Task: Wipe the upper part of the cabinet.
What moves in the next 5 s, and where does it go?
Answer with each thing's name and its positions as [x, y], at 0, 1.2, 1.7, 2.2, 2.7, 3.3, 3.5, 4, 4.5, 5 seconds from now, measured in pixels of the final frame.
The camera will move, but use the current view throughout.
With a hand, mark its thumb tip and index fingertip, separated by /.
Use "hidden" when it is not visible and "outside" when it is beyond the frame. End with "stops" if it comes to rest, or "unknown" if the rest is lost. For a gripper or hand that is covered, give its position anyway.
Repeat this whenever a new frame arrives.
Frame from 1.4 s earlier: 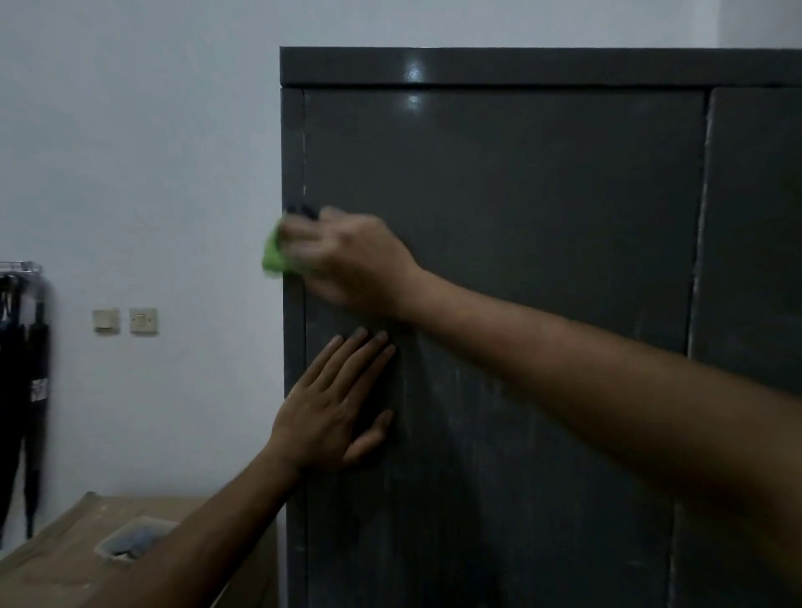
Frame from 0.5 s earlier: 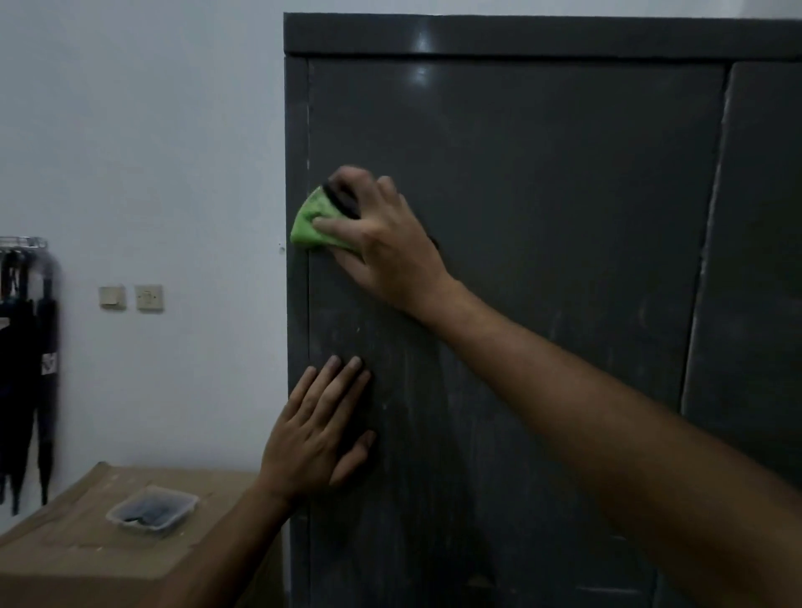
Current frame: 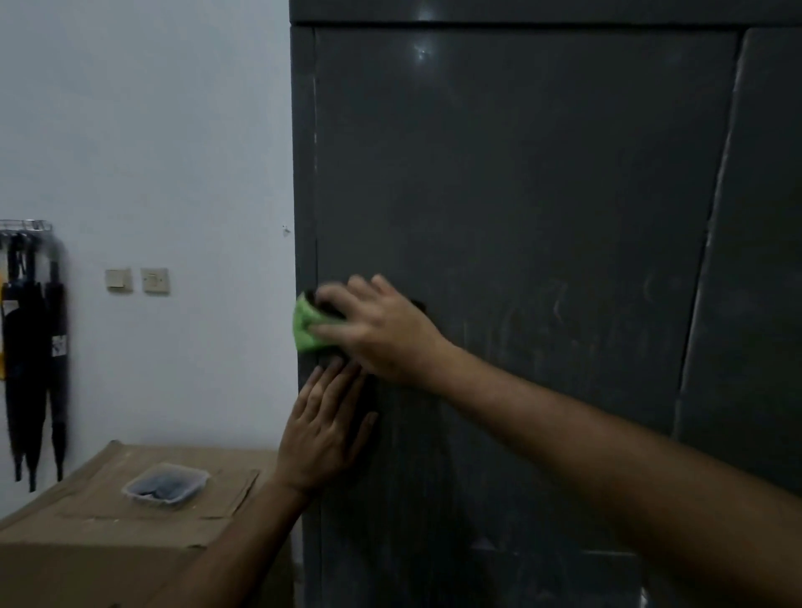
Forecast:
green and black cleaning cloth: [316, 323] [485, 277] [554, 272] [359, 278] [624, 273] [655, 281] [553, 323] [645, 332] [626, 339] [674, 303]
left hand: [371, 404]/[359, 361] [371, 420]/[360, 374] [373, 421]/[361, 376] [372, 422]/[360, 376] [374, 422]/[362, 375] [374, 422]/[361, 375] [374, 423]/[361, 376] [464, 443]/[459, 407] [501, 451]/[500, 416] [500, 452]/[500, 416]
right hand: [338, 332]/[313, 316] [498, 296]/[485, 274] [542, 296]/[547, 268] [375, 305]/[362, 276] [611, 289]/[628, 273] [640, 299]/[656, 281] [565, 350]/[559, 320] [675, 308]/[673, 295] [617, 329]/[643, 318] [652, 313]/[679, 283]

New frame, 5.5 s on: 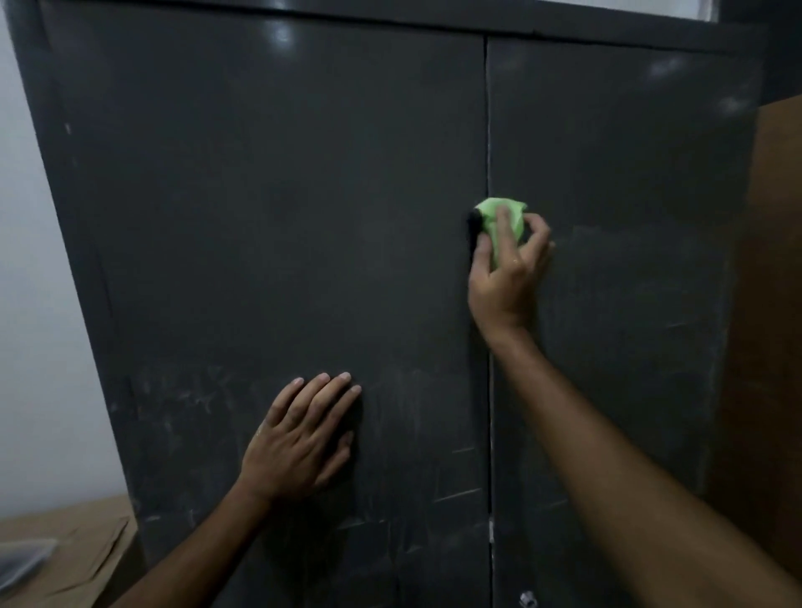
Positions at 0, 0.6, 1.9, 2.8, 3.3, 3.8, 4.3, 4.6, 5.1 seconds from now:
green and black cleaning cloth: [501, 223] [489, 320] [554, 291] [570, 252] [600, 272] [657, 279] [699, 258] [690, 285] [712, 308]
left hand: [349, 432]/[349, 378] [368, 416]/[355, 374] [513, 396]/[520, 351] stops
right hand: [485, 239]/[504, 208] [490, 335]/[480, 307] [555, 310]/[551, 277] [567, 279]/[573, 241] [597, 292]/[602, 260] [658, 302]/[658, 271] [706, 284]/[700, 253] [704, 311]/[692, 284] [726, 335]/[712, 309]

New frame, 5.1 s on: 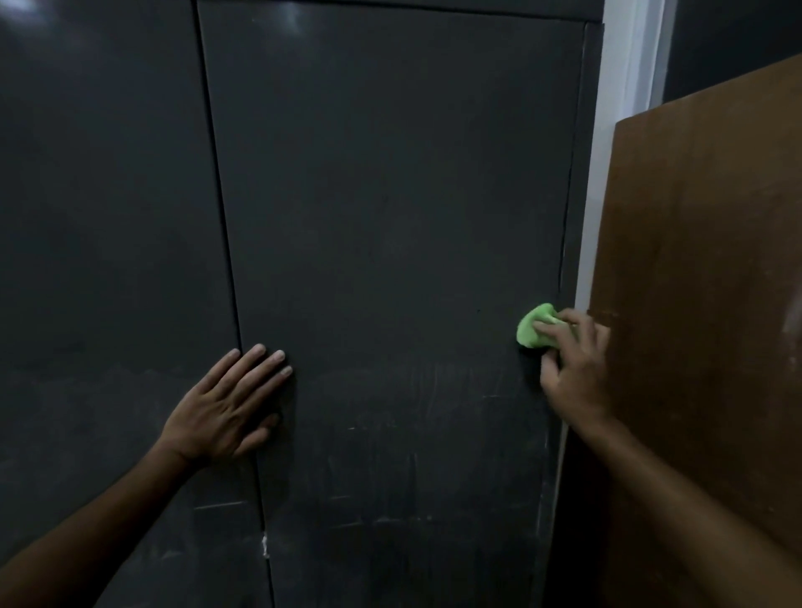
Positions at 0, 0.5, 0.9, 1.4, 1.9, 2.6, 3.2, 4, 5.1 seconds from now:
green and black cleaning cloth: [541, 327] [545, 366] [525, 396] [539, 363] [501, 333] [469, 317] [394, 404] [353, 408] [254, 412]
left hand: [276, 410]/[285, 360] [277, 411]/[293, 355] [277, 411]/[292, 354] [277, 411]/[291, 354] [277, 413]/[291, 356] [279, 409]/[291, 356] [277, 407]/[285, 357] [277, 409]/[284, 359] [190, 439]/[202, 389]
right hand: [555, 360]/[538, 328] [562, 392]/[543, 368] [541, 425]/[520, 397] [549, 389]/[536, 363] [512, 361]/[494, 332] [475, 333]/[461, 300] [406, 415]/[385, 391] [369, 412]/[339, 392] [269, 416]/[241, 393]

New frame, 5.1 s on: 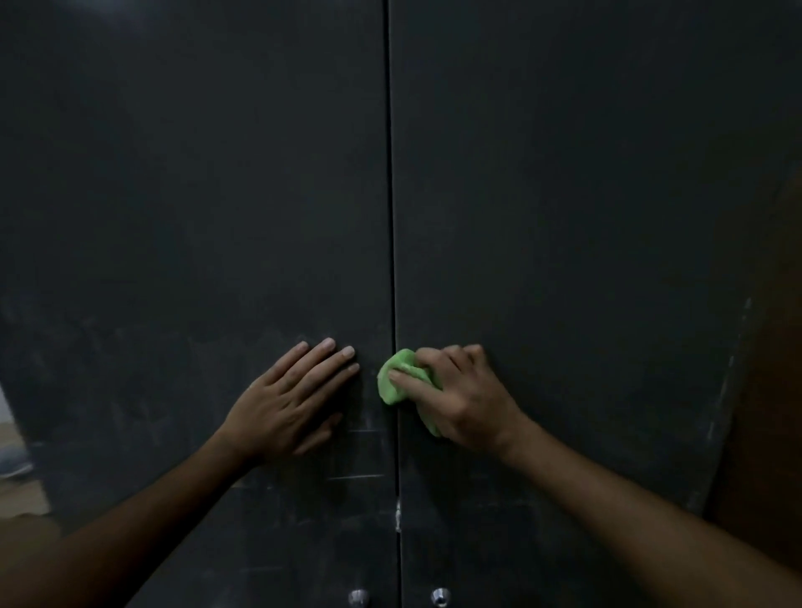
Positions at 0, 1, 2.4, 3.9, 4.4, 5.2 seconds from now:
green and black cleaning cloth: [406, 382] [359, 291] [268, 373] [241, 303] [142, 285] [50, 274]
left hand: [338, 407]/[351, 356] [254, 424]/[266, 368] [176, 423]/[166, 363] [82, 436]/[93, 391] [85, 438]/[99, 403] [17, 420]/outside
right hand: [419, 388]/[393, 362] [360, 301]/[355, 263] [280, 378]/[255, 351] [232, 304]/[257, 285] [134, 290]/[147, 257] [55, 280]/[41, 243]

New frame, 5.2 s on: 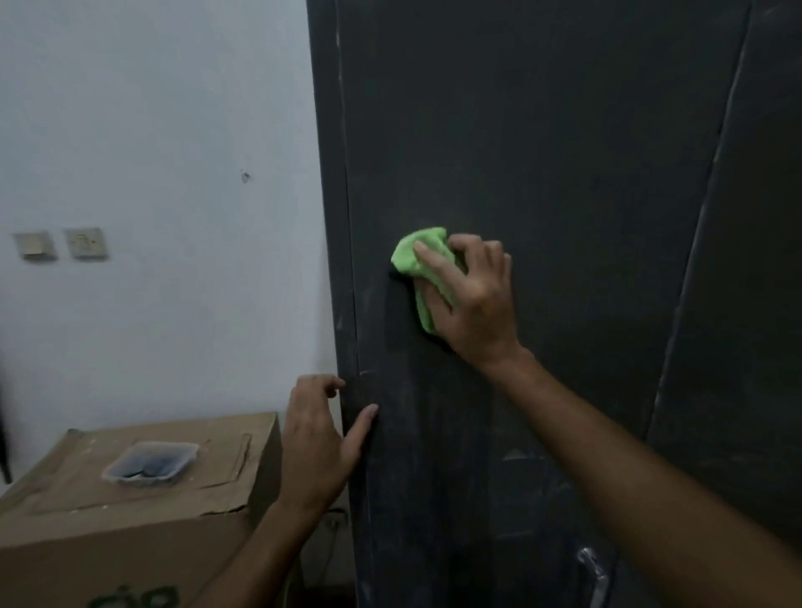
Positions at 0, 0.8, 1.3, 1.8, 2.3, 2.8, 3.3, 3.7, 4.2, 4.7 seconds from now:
green and black cleaning cloth: [425, 266] [389, 304] [387, 347] [366, 439] [459, 389] [591, 347] [646, 354] [638, 394] [586, 389] [528, 426]
left hand: [372, 404]/[342, 384] [371, 411]/[326, 369] [371, 407]/[357, 360] [361, 398]/[353, 355] [415, 425]/[396, 370] [438, 423]/[410, 369] [441, 422]/[414, 376] [456, 498]/[429, 444] [456, 496]/[428, 449] [453, 503]/[426, 459]
right hand: [426, 272]/[423, 238] [395, 315]/[383, 281] [397, 357]/[379, 328] [385, 445]/[362, 431] [467, 397]/[451, 372] [584, 359]/[592, 327] [642, 363]/[656, 335] [642, 406]/[655, 374] [579, 401]/[591, 374] [526, 438]/[532, 411]

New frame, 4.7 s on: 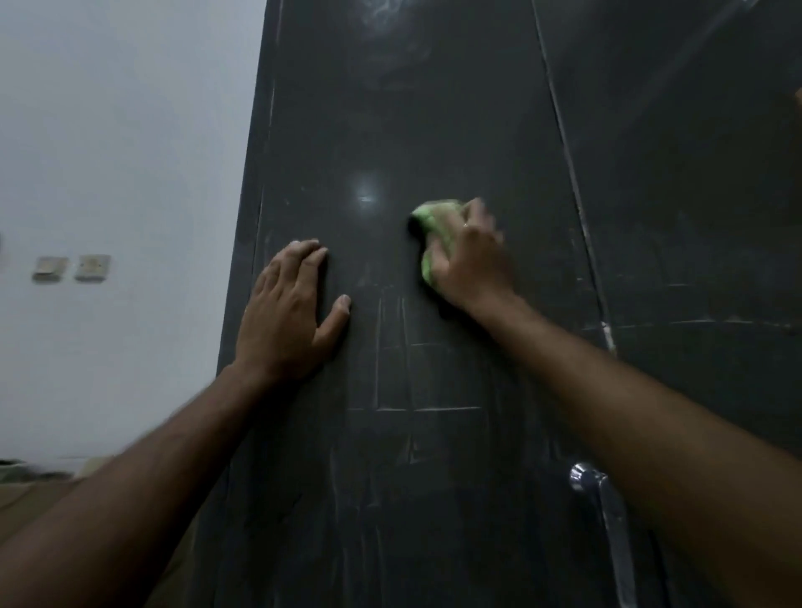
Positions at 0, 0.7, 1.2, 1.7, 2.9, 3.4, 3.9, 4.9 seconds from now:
green and black cleaning cloth: [436, 229] [568, 252] [329, 262] [324, 234] [338, 201] [277, 216] [323, 288] [498, 334]
left hand: [347, 296]/[320, 249] [341, 335]/[314, 273] [320, 329]/[302, 289] [309, 330]/[303, 301] [304, 333]/[303, 332] [319, 416]/[310, 358] [303, 419]/[298, 373] [301, 425]/[295, 378]
right hand: [434, 236]/[438, 213] [565, 252]/[576, 233] [332, 276]/[329, 252] [324, 242]/[322, 217] [339, 207]/[338, 187] [281, 232]/[271, 204] [332, 309]/[316, 283] [502, 347]/[498, 315]

